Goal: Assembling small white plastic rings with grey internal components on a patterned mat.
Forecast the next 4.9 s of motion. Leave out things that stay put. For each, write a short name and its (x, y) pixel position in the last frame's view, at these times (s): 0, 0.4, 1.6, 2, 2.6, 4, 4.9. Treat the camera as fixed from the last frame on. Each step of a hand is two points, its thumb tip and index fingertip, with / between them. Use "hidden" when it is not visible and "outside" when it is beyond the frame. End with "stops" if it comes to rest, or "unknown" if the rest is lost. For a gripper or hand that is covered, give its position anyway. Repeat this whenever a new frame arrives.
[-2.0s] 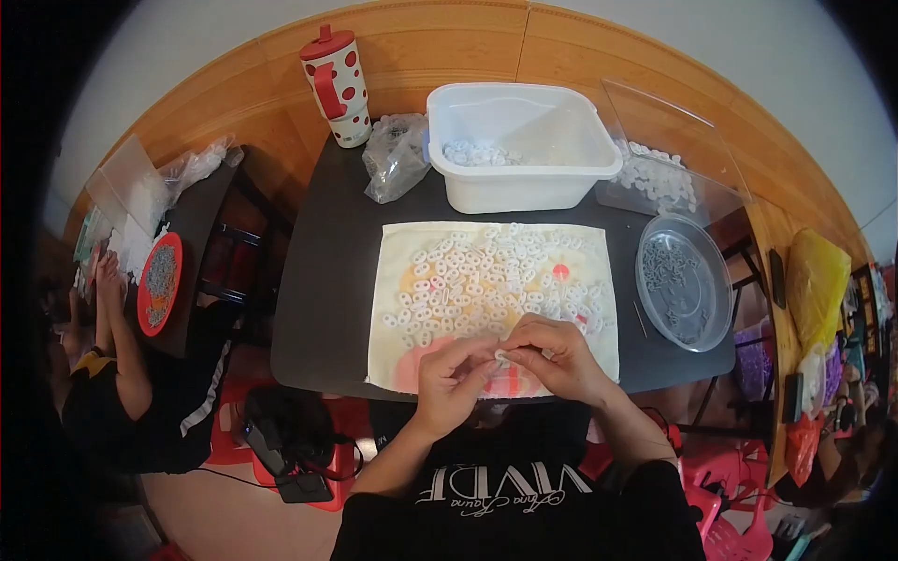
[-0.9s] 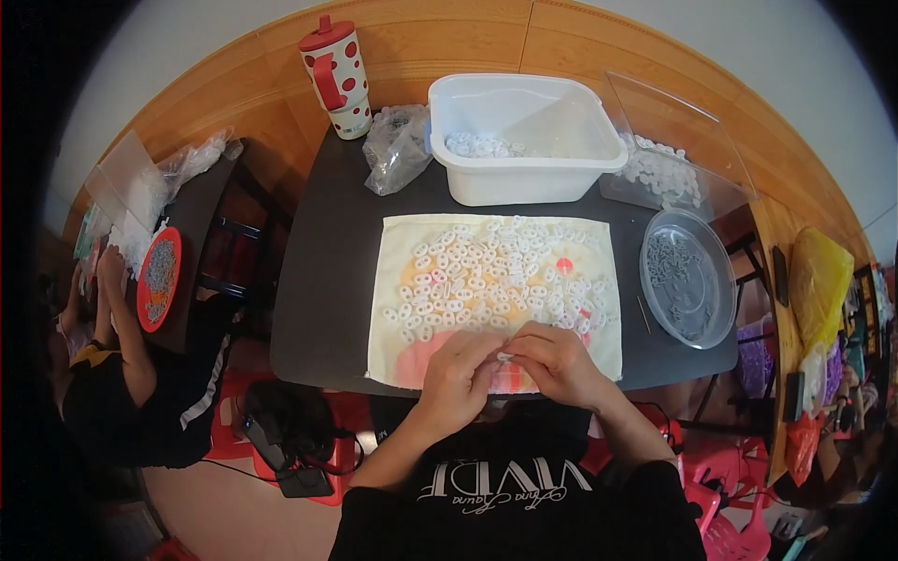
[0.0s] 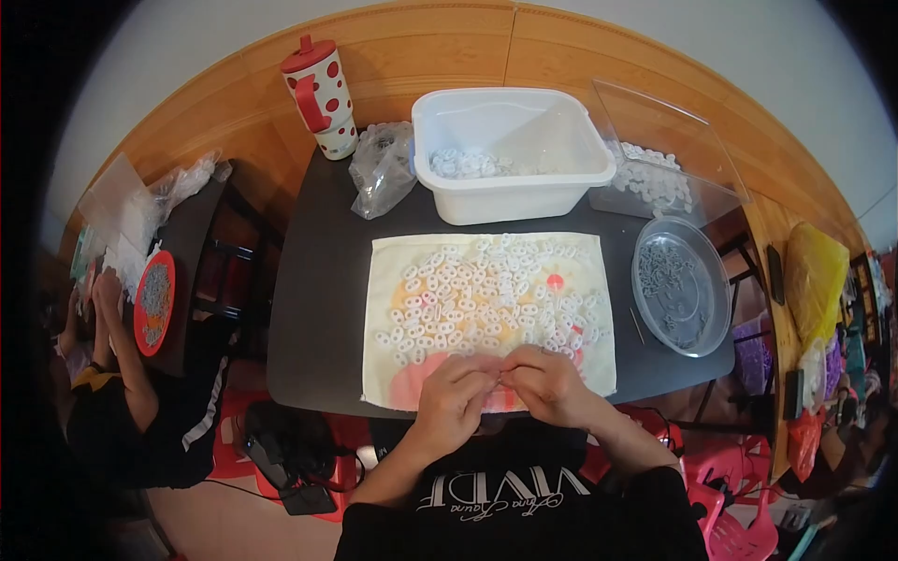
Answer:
small white plastic ring assembly: hidden hidden (501, 382) (671, 147) hidden hidden hidden
left hand: (486, 385)/(495, 376) (482, 399)/(495, 388) (503, 394)/(507, 369) (490, 381)/(494, 360) (467, 356)/(473, 340) (462, 362)/(472, 349) (496, 367)/(501, 361)
right hand: (513, 381)/(510, 381) (520, 409)/(514, 399) (508, 388)/(510, 379) (677, 160)/(676, 167) (561, 326)/(565, 320) (520, 360)/(520, 353) (668, 294)/(664, 287)

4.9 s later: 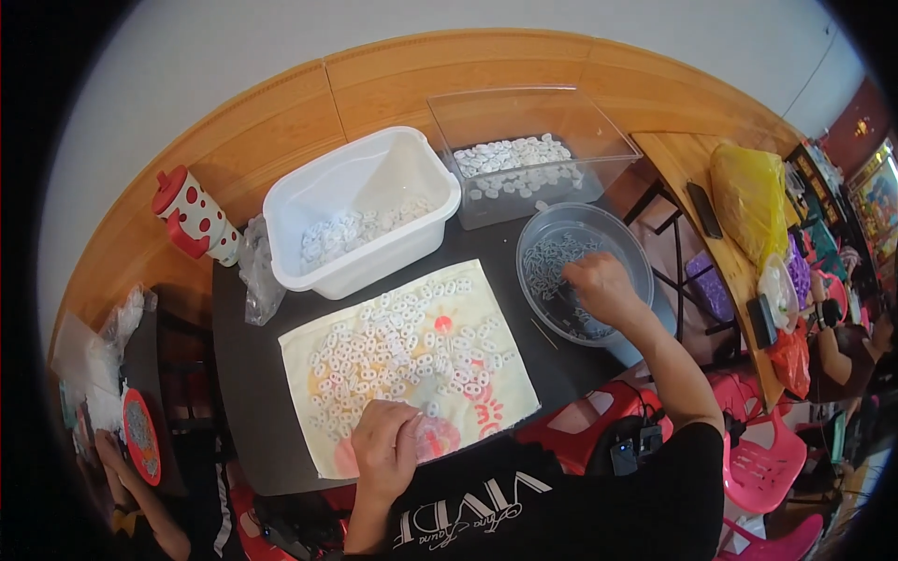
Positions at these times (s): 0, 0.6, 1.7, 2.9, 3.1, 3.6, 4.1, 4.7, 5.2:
left hand: (414, 419)/(414, 414) (415, 419)/(410, 408) (407, 427)/(404, 413) (400, 429)/(395, 417) (403, 431)/(399, 419) (417, 433)/(410, 411) (419, 434)/(404, 406) stops
right hand: (579, 284)/(572, 280) (532, 322)/(525, 320) (421, 414)/(415, 412) (462, 405)/(447, 400) (453, 404)/(441, 394) (428, 402)/(417, 398) (421, 416)/(409, 411) (430, 413)/(416, 407) (434, 412)/(418, 413)

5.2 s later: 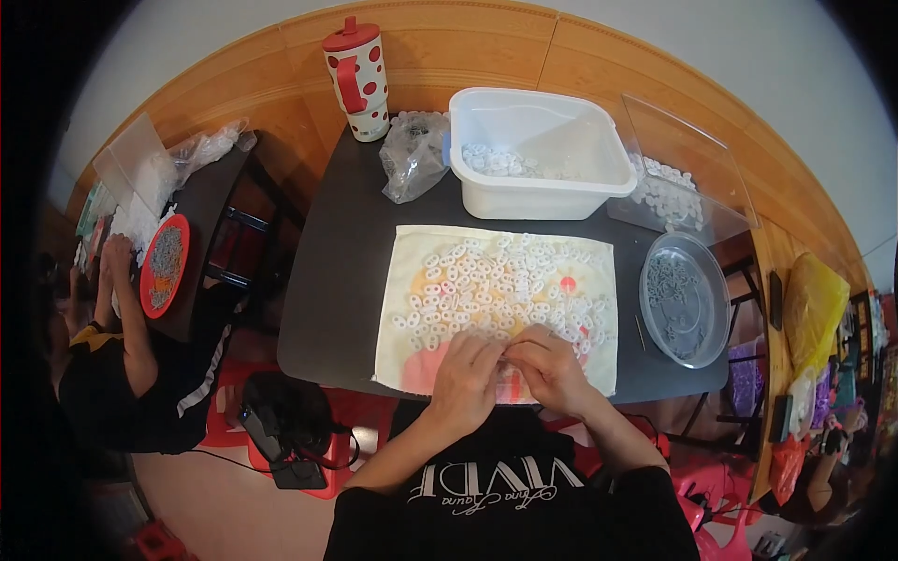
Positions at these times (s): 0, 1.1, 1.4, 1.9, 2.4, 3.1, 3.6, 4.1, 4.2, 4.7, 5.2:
left hand: (493, 364)/(506, 340) (493, 375)/(499, 363) (489, 376)/(500, 361) (489, 371)/(500, 356) (490, 379)/(500, 365) (497, 375)/(505, 357) (500, 374)/(502, 360) (504, 371)/(508, 356) (502, 373)/(505, 358) (502, 368)/(509, 355) (506, 358)/(515, 348)
right hand: (518, 361)/(508, 354) (518, 384)/(506, 369) (520, 387)/(507, 370) (518, 380)/(506, 363) (518, 388)/(515, 365) (537, 385)/(528, 366) (662, 202)/(663, 199) (553, 340)/(554, 317) (540, 335)/(543, 317) (533, 336)/(532, 321) (545, 358)/(544, 346)

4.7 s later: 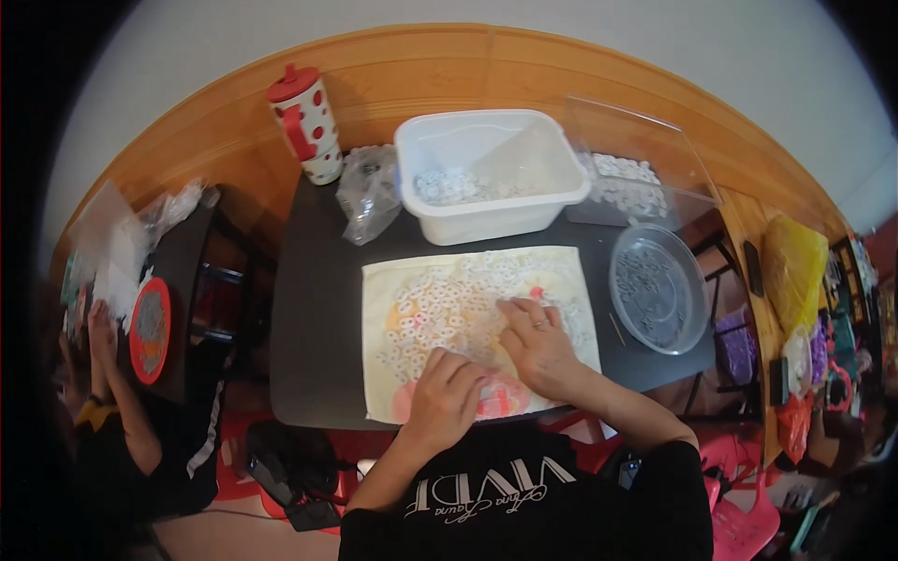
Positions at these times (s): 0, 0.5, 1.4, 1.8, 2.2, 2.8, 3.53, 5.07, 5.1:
left hand: (486, 386)/(490, 373) (488, 376)/(494, 366) (505, 383)/(509, 375) (500, 385)/(502, 377) (496, 383)/(498, 375) (499, 380)/(504, 371) (498, 379)/(503, 370) (490, 380)/(496, 372) (490, 380)/(496, 372)
right hand: (512, 351)/(509, 337) (526, 371)/(523, 359) (643, 311)/(643, 307) (662, 310)/(661, 303) (643, 302)/(639, 296) (554, 361)/(552, 357) (520, 372)/(516, 368) (512, 373)/(508, 361) (512, 372)/(509, 361)

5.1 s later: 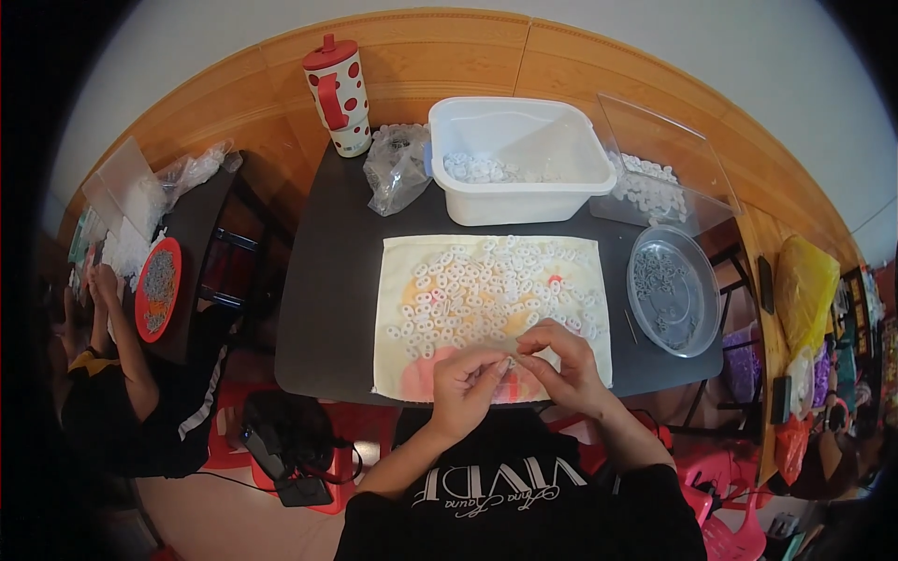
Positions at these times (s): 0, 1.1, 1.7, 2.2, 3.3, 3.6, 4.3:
small white plastic ring: hidden hidden hidden (521, 344) (513, 356) (508, 359) hidden
left hand: (501, 365)/(507, 357) (507, 376)/(516, 367) (497, 371)/(510, 360) (501, 371)/(505, 336) (503, 375)/(509, 343) (501, 372)/(506, 345) (494, 373)/(504, 360)
right hand: (524, 358)/(523, 345) (523, 374)/(528, 346) (533, 327)/(540, 319) (530, 347)/(521, 334) (520, 360)/(517, 353) (517, 364)/(514, 356) (521, 373)/(512, 365)

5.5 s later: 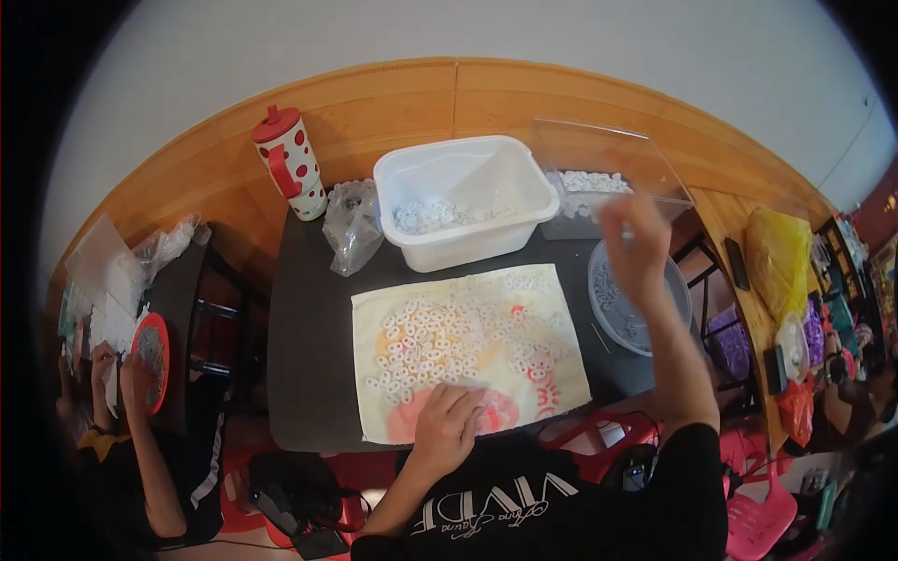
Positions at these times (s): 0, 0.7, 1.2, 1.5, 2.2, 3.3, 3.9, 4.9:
right hand: (607, 214)/(608, 215) (492, 345)/(484, 337) (497, 357)/(497, 351) (500, 361)/(499, 356) (528, 379)/(526, 369) (557, 361)/(556, 358) (498, 387)/(493, 385) (560, 380)/(557, 374)

